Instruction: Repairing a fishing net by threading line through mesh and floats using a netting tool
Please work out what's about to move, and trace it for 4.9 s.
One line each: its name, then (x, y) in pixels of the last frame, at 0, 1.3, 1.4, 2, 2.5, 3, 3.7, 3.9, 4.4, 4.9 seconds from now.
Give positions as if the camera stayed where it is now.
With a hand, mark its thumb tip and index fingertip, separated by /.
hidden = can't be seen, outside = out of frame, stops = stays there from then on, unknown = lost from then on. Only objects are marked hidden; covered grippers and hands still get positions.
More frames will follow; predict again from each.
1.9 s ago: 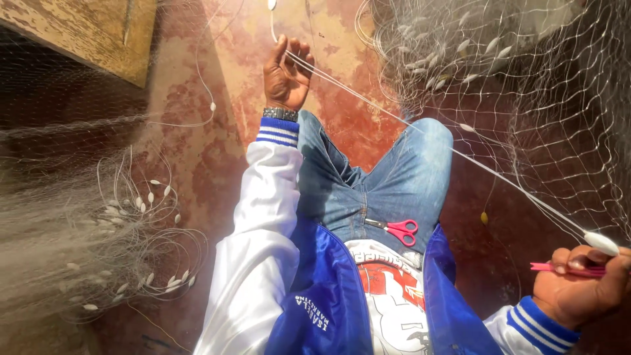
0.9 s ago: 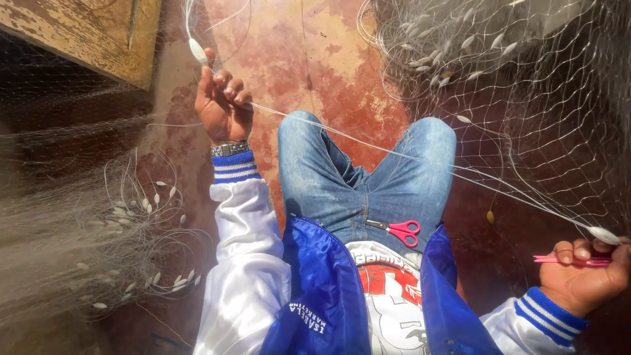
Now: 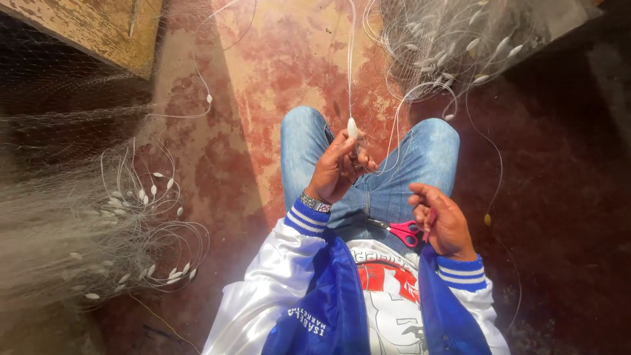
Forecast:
pink netting needle: (430, 223) (483, 215) (477, 216) (462, 218) (503, 219) (519, 246) (551, 255) (511, 235) (441, 221) (538, 237)
fishing net with white float line: (380, 168) (424, 173) (419, 179) (400, 182) (405, 168) (404, 187) (427, 164) (389, 162) (418, 189) (426, 161)
left hand: (351, 140)/(362, 133) (346, 141)/(351, 140) (340, 139)/(346, 139) (320, 130)/(329, 130) (259, 129)/(266, 126) (260, 126)/(268, 123) (288, 129)/(290, 128) (356, 153)/(352, 151) (408, 172)/(405, 164) (313, 117)/(315, 121)
right hand: (431, 193)/(416, 186) (513, 191)/(507, 196) (505, 190)/(495, 199) (485, 182)/(472, 204) (536, 203)/(538, 194) (558, 235)/(558, 229) (592, 246)/(586, 243) (563, 223)/(525, 206) (454, 202)/(439, 187) (603, 232)/(569, 228)

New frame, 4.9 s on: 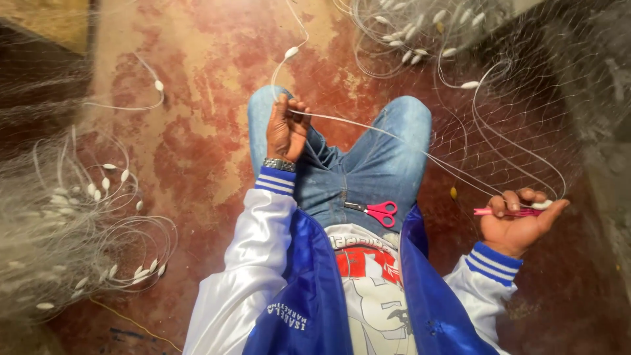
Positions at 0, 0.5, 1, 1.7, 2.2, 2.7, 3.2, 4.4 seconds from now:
pink netting needle: (510, 211) (532, 218) (528, 220) (440, 216) (429, 210) (434, 208) (374, 216) hidden
fishing net with white float line: (404, 141) (421, 161) (425, 152) (414, 196) (383, 197) (386, 212) (379, 203) (370, 194)
small metal clipper: (355, 206) (355, 206) (355, 206) (355, 206) (355, 206) (355, 206) hidden (376, 195)
left hand: (283, 97)/(286, 102) (296, 99)/(295, 106) (295, 97)/(291, 109) (370, 129)/(383, 123) (315, 157)/(322, 163) (335, 165)/(334, 169) (338, 167)/(350, 167) (350, 190)/(350, 183)
right hand: (568, 204)/(538, 201) (595, 215)/(565, 211) (591, 212)/(561, 210) (472, 188)/(450, 192) (452, 177)/(433, 185) (443, 183)/(431, 178) (358, 215)/(361, 208) (376, 207)/(375, 201)

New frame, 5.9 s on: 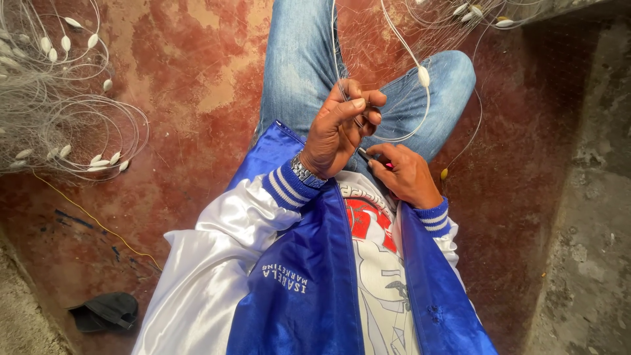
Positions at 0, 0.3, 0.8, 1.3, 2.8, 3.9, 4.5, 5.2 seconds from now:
pink netting needle: (389, 165) (389, 162) (420, 161) (460, 188) (446, 182) (431, 185) (461, 188) (447, 177)
fishing net with white float line: (394, 139) (398, 143) (395, 140) (402, 141) (405, 153) (403, 150) (400, 158) (399, 156)
left hand: (362, 101)/(358, 95) (367, 103)/(363, 97) (365, 103)/(359, 96) (399, 135)/(386, 117) (399, 131)/(382, 111) (394, 125)/(377, 107) (392, 127)/(384, 116) (393, 127)/(382, 116)
right hand: (369, 162)/(366, 150) (367, 160)/(367, 149) (402, 149)/(400, 137) (516, 179)/(469, 181) (425, 175)/(432, 168) (398, 166)/(409, 164) (434, 174)/(457, 172) (451, 158)/(462, 153)

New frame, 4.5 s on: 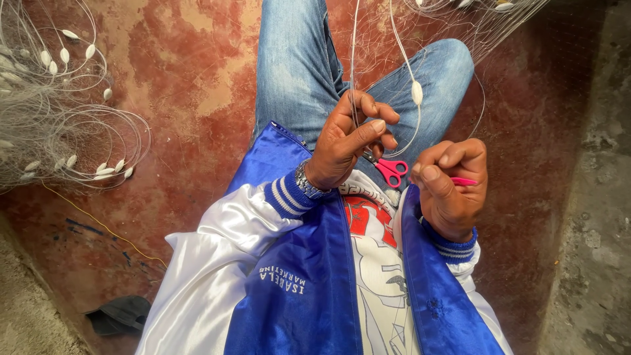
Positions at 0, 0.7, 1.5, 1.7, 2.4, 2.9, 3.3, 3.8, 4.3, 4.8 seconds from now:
pink netting needle: (456, 181) (441, 171) (442, 168) (441, 168) (447, 161) (419, 134) (415, 134) (388, 222) (416, 165) (500, 221)
fishing net with white float line: (392, 154) (391, 152) (391, 153) (390, 149) (398, 131) (398, 127) (400, 126) (400, 134) (405, 148) (405, 148)
left hand: (381, 123)/(373, 112) (383, 124)/(371, 112) (389, 127)/(372, 115) (390, 128)/(373, 115) (391, 130)/(374, 118) (394, 136)/(376, 123) (397, 142)/(379, 128) (393, 136)/(368, 128) (394, 150)/(367, 140) (399, 155)/(372, 145)
right hand: (428, 168)/(451, 166) (444, 152)/(455, 146) (448, 149)/(461, 143) (448, 151)/(461, 142) (446, 144)/(441, 140) (421, 135)/(422, 134) (408, 153)/(420, 129) (370, 247)/(363, 244) (419, 169)/(413, 151) (507, 244)/(470, 196)

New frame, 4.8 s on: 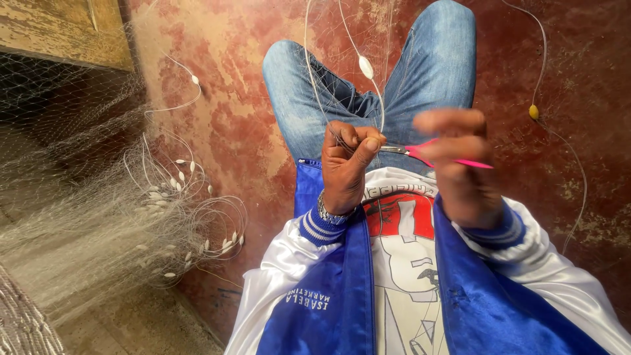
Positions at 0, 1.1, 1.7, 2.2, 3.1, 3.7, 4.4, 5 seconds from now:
pink netting needle: (454, 160) (420, 181) (402, 168) (399, 131) (381, 152) (448, 246) (404, 183) (383, 139)
fishing net with white float line: (381, 132) (378, 140) (361, 121) (376, 139) (373, 139) (376, 155) (374, 151) (372, 152)
left hand: (377, 140)/(352, 143) (361, 141)/(337, 145) (368, 135)/(344, 135) (356, 141)/(349, 132) (371, 143)/(367, 136) (357, 130)/(361, 127) (330, 126)/(338, 113) (331, 130)/(338, 121)
right hand: (462, 178)/(422, 150) (400, 172)/(401, 174) (396, 172)/(390, 167) (401, 129)/(394, 120) (370, 160)/(357, 142) (470, 267)/(437, 239) (403, 183)/(393, 171) (386, 138)/(379, 131)

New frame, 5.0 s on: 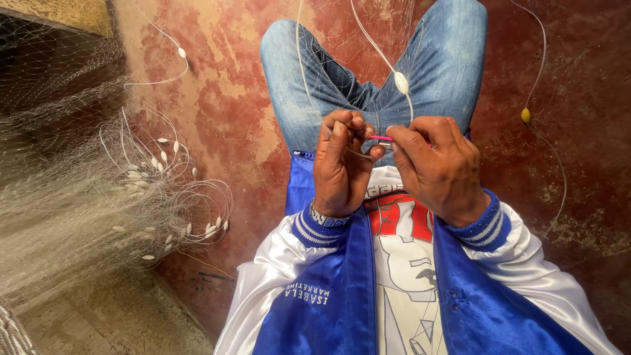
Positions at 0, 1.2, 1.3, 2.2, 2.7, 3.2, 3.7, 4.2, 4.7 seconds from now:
pink netting needle: (396, 140) (430, 208) (432, 218) (393, 151) (465, 219) (483, 231) (451, 225) (412, 152) (393, 148)
left hand: (339, 125)/(348, 116) (379, 150)/(357, 125) (388, 147)/(361, 121) (367, 134)/(365, 131) (387, 152)/(361, 130) (386, 146)/(360, 129) (389, 147)/(363, 130) (361, 132)/(358, 127) (366, 134)/(365, 129)
right hand: (399, 139)/(393, 131) (434, 233)/(429, 215) (439, 249)/(430, 226) (396, 163)/(395, 127) (467, 219)/(451, 213) (483, 235)/(469, 229) (448, 229)/(433, 222) (400, 150)/(393, 141) (388, 154)/(391, 135)

